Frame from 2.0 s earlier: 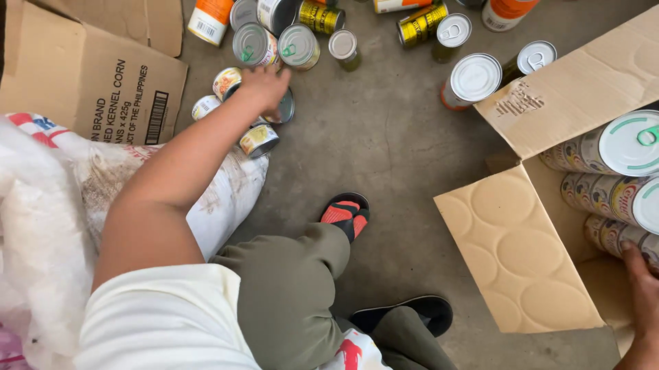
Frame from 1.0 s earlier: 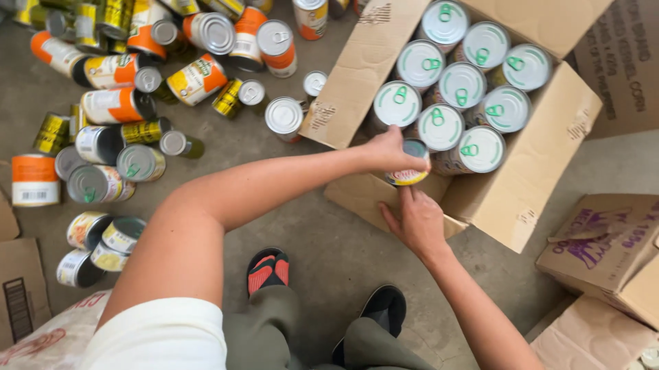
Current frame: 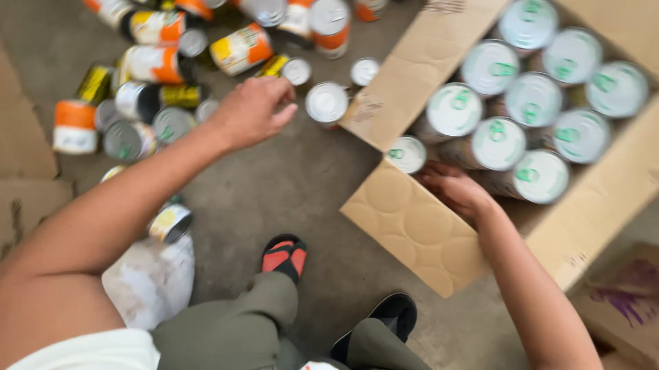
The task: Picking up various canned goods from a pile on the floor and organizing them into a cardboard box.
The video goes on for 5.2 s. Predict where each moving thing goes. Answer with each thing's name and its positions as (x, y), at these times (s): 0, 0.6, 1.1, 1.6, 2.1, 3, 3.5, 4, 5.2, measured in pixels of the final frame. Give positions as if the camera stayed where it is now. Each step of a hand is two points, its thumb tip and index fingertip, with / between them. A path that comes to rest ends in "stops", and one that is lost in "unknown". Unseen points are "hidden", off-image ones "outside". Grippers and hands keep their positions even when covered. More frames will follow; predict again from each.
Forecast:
short can with green pull tab: (171, 222) (155, 198) (302, 217) (471, 166) (426, 153) (438, 169) (426, 145) (409, 135) (415, 141)
short can with green pull tab: (174, 125) (174, 125) (174, 125) (174, 125) (174, 125) (174, 125) (174, 125) (174, 125) (379, 146)
left hand: (296, 106)/(291, 96) (182, 235)/(169, 216) (280, 229)/(299, 202) (429, 154)/(447, 122) (414, 142)/(419, 134) (422, 147)/(429, 145) (424, 163)/(421, 163) (402, 173)/(416, 163) (378, 184)/(386, 121)
right hand: (425, 179)/(417, 168) (421, 176)/(421, 170) (441, 173)/(445, 167) (484, 174)/(484, 159) (434, 160)/(442, 145) (456, 166)/(447, 174) (425, 168)/(422, 168) (427, 156)/(428, 157) (434, 154)/(433, 147)

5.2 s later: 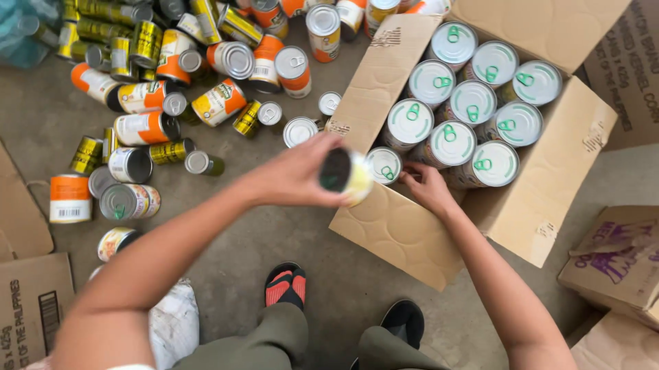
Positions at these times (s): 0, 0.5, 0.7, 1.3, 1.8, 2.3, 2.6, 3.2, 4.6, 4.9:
short can with green pull tab: (346, 175) (403, 167) (404, 173) (393, 172) (384, 171) (384, 171) (384, 171) hidden hidden hidden
short can with green pull tab: (122, 201) (122, 201) (122, 201) (122, 201) (122, 201) (134, 207) (196, 172) (406, 170) (390, 171) (397, 171)
left hand: (349, 207)/(345, 152) (408, 186)/(404, 142) (404, 186)/(405, 147) (406, 158)/(405, 141) (223, 167)/(219, 148) (145, 200)/(92, 184) (204, 168)/(173, 144) (415, 189)/(417, 139) (387, 184)/(388, 140) (224, 136)/(205, 111)
right hand: (401, 174)/(399, 168) (421, 172)/(408, 159) (415, 173)/(407, 161) (405, 173)/(398, 174) (400, 185)/(398, 181) (401, 183)/(399, 179) (394, 184)/(396, 175) (394, 199)/(404, 163) (386, 195)/(389, 181) (396, 196)/(398, 184)

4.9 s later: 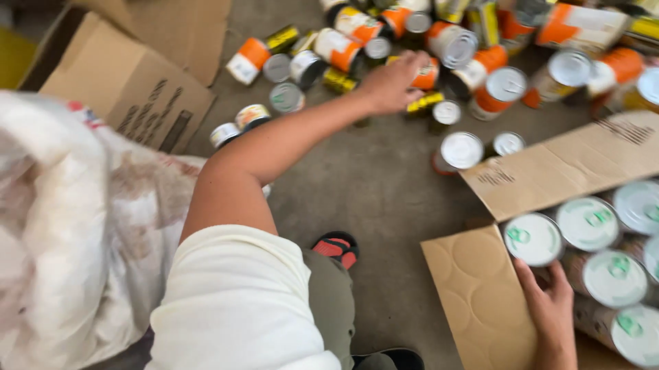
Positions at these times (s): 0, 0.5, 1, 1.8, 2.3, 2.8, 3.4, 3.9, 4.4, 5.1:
short can with green pull tab: (284, 145) (285, 151) (433, 197) (571, 311) (525, 286) (523, 282) (531, 277) (531, 277) (531, 277) hidden
short can with yellow-orange label: (253, 117) (253, 117) (253, 117) (253, 117) (253, 117) (253, 117) (258, 120) (261, 123) (410, 173) (621, 323)
left hand: (419, 94)/(424, 63) (274, 172)/(290, 136) (394, 203)/(455, 190) (570, 273)/outside (574, 258)/outside (544, 232)/(631, 213) (290, 94)/(272, 68) (259, 126)/(256, 115) (402, 189)/(409, 161) (604, 313)/(651, 301)
right hand: (520, 264)/(528, 254) (517, 262)/(526, 251) (551, 285)/(568, 272) (567, 324)/(598, 315) (529, 303)/(529, 303) (529, 293)/(538, 302) (525, 306)/(537, 295) (529, 305)/(546, 291) (565, 297)/(566, 296) (624, 342)/(657, 329)

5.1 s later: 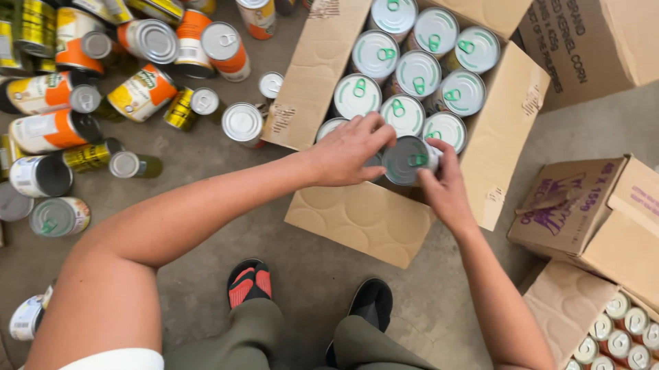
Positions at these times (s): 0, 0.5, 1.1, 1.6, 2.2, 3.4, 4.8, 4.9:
short can with yellow-orange label: (410, 160) (378, 166) (370, 167) (368, 160) (368, 160) (368, 160) hidden hidden
short can with pale yellow label: (86, 302) (86, 302) (86, 302) (86, 302) (69, 303) (199, 144) (404, 153) (394, 151)
left hand: (382, 176)/(391, 144) (368, 169)/(373, 150) (242, 142)/(239, 134) (16, 208)/outside (73, 298)/outside (211, 169)/(213, 143) (388, 162)/(406, 122) (383, 153)/(396, 125)
right hand: (421, 171)/(428, 143) (386, 171)/(382, 153) (379, 175)/(384, 166) (374, 175)/(375, 156) (364, 172)/(370, 159) (370, 167)/(376, 150) (416, 154)/(408, 148) (407, 153)/(403, 146)

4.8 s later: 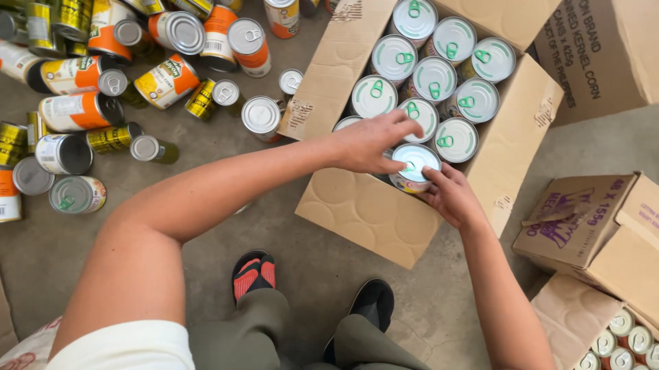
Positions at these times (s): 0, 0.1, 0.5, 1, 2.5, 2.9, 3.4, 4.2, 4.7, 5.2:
short can with pale yellow label: (415, 166) (406, 164) (391, 162) (388, 163) hidden hidden hidden hidden hidden hidden
short can with white barcode label: hidden hidden hidden (238, 197) (390, 163) (378, 164) (386, 164) stops
short white-label can with dark base: (64, 154) (64, 154) (64, 154) (64, 154) (64, 154) (64, 154) (64, 154) (178, 78) (457, 203) (439, 194)
left hand: (401, 173)/(421, 136) (397, 165)/(411, 138) (383, 176)/(392, 160) (245, 214)/(254, 171) (417, 151)/(421, 103) (403, 151)/(407, 106) (251, 96)/(256, 86) (141, 101)/(140, 57) (437, 207)/(441, 203) (433, 192)/(436, 189)
right hand: (427, 168)/(420, 162) (418, 166)/(414, 159) (398, 168)/(395, 169) (398, 171)/(396, 174) (417, 157)/(409, 151) (379, 172)/(379, 160) unknown

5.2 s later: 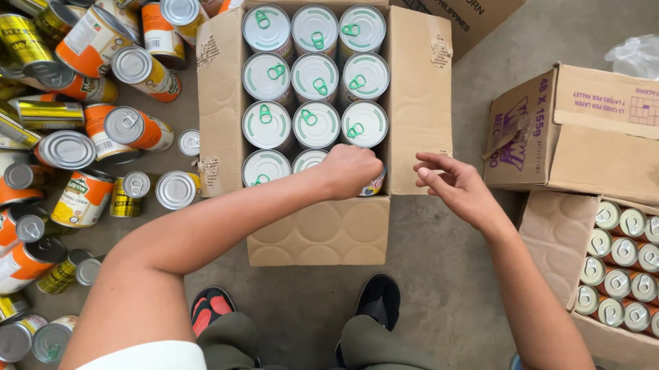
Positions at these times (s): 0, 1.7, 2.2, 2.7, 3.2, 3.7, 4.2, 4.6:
short white-label can with dark base: (371, 180) hidden hidden hidden (326, 186) hidden hidden hidden
short can with green pull tab: hidden hidden hidden outside (194, 106) (353, 173) (355, 181) (355, 169)
left hand: (360, 184)/(362, 180) outside outside outside (174, 110)/(178, 115) (349, 168)/(335, 170) (323, 135)/(319, 117) (332, 134)/(332, 116)

